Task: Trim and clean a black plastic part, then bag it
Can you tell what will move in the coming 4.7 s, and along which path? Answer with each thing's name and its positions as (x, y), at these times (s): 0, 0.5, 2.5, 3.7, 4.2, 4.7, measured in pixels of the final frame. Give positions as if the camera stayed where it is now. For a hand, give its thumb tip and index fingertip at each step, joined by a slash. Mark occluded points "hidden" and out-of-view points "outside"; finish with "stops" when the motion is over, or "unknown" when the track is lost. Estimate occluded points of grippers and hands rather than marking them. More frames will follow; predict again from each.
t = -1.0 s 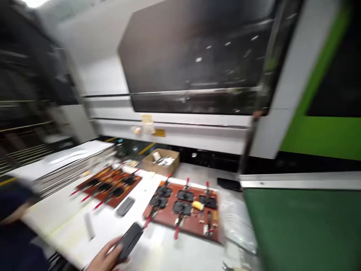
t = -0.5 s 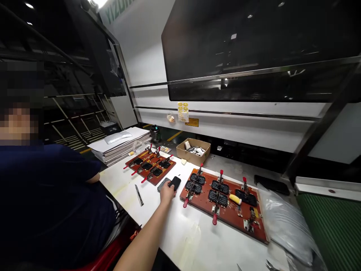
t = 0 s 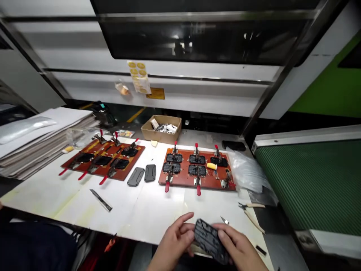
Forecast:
black plastic part: (211, 241) (210, 222) (224, 171) stops
red-handled toggle clamp: (227, 179) (227, 179) (227, 179) (226, 183) (225, 185) (224, 187)
left hand: (192, 227)/(192, 213) (208, 213)/(201, 198) (223, 171)/(223, 169) (187, 193)/(189, 193) unknown
right hand: (217, 227)/(210, 227) (229, 217)/(219, 212) unknown

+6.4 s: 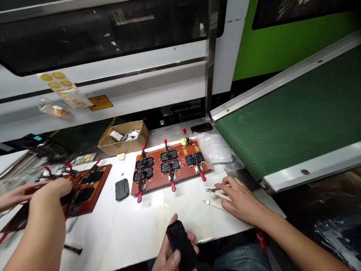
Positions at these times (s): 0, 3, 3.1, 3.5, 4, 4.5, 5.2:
black plastic part: (182, 243) (157, 197) (177, 223) (191, 242) (193, 245) (195, 248) (193, 244)
cream-handled craft knife: (219, 206) hidden (219, 228) (209, 259) (209, 259) (210, 251) (217, 251)
cream-handled nippers: (219, 192) (229, 185) stops
left hand: (175, 246)/(174, 216) (161, 202)/(157, 188) (186, 236)/(177, 209) (197, 257)/(189, 224) (200, 257)/(193, 224) (202, 260)/(195, 225) (190, 238)/(182, 212)

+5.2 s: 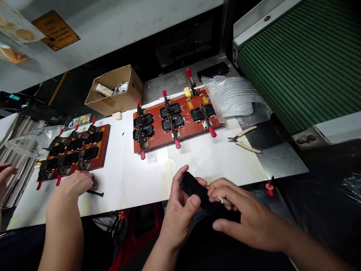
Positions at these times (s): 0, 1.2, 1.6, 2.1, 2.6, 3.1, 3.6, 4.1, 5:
black plastic part: (199, 193) (199, 197) (209, 207) (201, 201) (175, 174) (181, 178) (183, 170) (184, 170) (186, 169)
cream-handled craft knife: (224, 201) (215, 205) (223, 174) (231, 156) (233, 159) stops
yellow sponge: (187, 93) (187, 93) (187, 93) (187, 93) (187, 93) (189, 127) (191, 168) (190, 163) (200, 173)
left hand: (196, 194)/(186, 168) (200, 210)/(203, 179) (210, 223)/(215, 188) (207, 219)/(204, 185) (172, 172)/(162, 160) (185, 196)/(177, 164) (192, 180)/(180, 157) stops
right hand: (216, 217)/(212, 204) (222, 209)/(205, 197) (225, 176)/(214, 169) (226, 159)/(224, 153) (189, 99)/(190, 99) (172, 95)/(172, 92) (189, 174)/(180, 164) (188, 167)/(185, 162) (196, 172)/(189, 169)

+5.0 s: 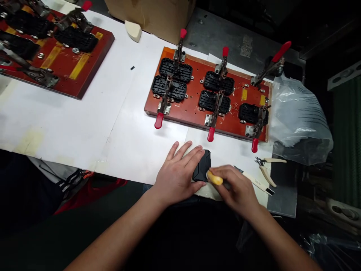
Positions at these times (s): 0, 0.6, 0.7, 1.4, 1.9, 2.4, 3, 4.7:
black plastic part: (201, 166) (201, 165) (202, 166) (202, 166) (202, 165) (202, 165) (202, 168) (147, 209)
yellow sponge: (215, 178) (216, 173) (216, 179) (211, 166) (214, 155) (219, 147) (241, 157) (231, 105)
red air blow gun: (255, 214) (255, 214) (255, 214) (255, 214) (255, 214) (255, 214) (255, 214) (220, 239)
left hand: (204, 182)/(204, 151) (204, 182)/(204, 152) (204, 182)/(204, 153) (204, 181)/(205, 152) (204, 181)/(205, 151) (203, 181)/(204, 151) (202, 181)/(204, 151) (152, 220)/(144, 190)
right hand: (212, 175)/(209, 170) (212, 173)/(212, 167) (212, 175)/(211, 169) (208, 162)/(209, 158) (209, 159)/(212, 155) (213, 153)/(217, 150) (237, 163)/(247, 140) (218, 243)/(220, 230)

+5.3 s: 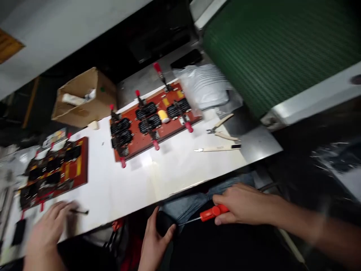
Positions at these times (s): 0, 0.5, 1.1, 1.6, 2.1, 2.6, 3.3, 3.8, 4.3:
black plastic part: (165, 224) (165, 206) (165, 178) (174, 176) (173, 177) (172, 177) (174, 193) (172, 185) (165, 183)
red air blow gun: (213, 213) (266, 178) (260, 174) (255, 171) stops
small clear plastic bag: hidden hidden hidden hidden hidden (206, 100) (177, 176) (179, 180) (172, 177)
right hand: (218, 222)/(223, 210) (274, 187)/(256, 168) (254, 152)/(243, 144) (203, 91)/(205, 90) unknown

